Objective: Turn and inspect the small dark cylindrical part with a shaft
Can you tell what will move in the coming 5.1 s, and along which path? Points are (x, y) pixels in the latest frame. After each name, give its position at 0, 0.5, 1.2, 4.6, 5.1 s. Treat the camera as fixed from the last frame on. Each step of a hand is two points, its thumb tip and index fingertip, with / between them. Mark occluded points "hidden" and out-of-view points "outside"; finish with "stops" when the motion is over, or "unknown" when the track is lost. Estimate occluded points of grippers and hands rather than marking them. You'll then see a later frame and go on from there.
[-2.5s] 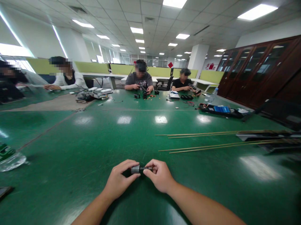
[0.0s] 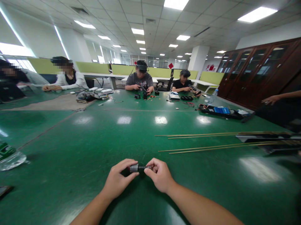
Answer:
right hand: (146, 170)/(147, 169) (146, 168)/(148, 168) (147, 168)/(149, 168) (144, 180)/(140, 184) (148, 172)/(146, 176)

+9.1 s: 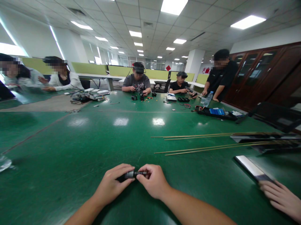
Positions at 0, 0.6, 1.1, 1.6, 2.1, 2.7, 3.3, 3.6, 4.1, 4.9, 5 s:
left hand: (132, 178)/(135, 169) (131, 178)/(134, 169) (131, 177)/(134, 168) (130, 177)/(133, 168) (130, 177)/(133, 168) (130, 177)/(132, 167) (129, 176)/(132, 167) stops

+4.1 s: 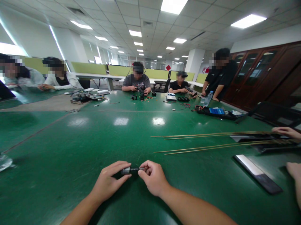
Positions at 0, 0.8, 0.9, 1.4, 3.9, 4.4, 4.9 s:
right hand: (140, 171)/(140, 170) (141, 170)/(141, 170) (141, 170)/(141, 170) (141, 169)/(142, 169) (138, 173)/(129, 186) (137, 175)/(129, 183) (140, 174)/(137, 171)

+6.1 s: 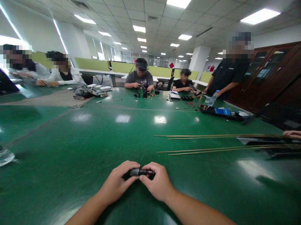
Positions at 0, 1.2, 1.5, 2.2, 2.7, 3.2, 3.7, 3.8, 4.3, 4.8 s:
right hand: (142, 177)/(142, 172) (144, 173)/(143, 171) (144, 173)/(143, 171) (145, 173)/(143, 171) stops

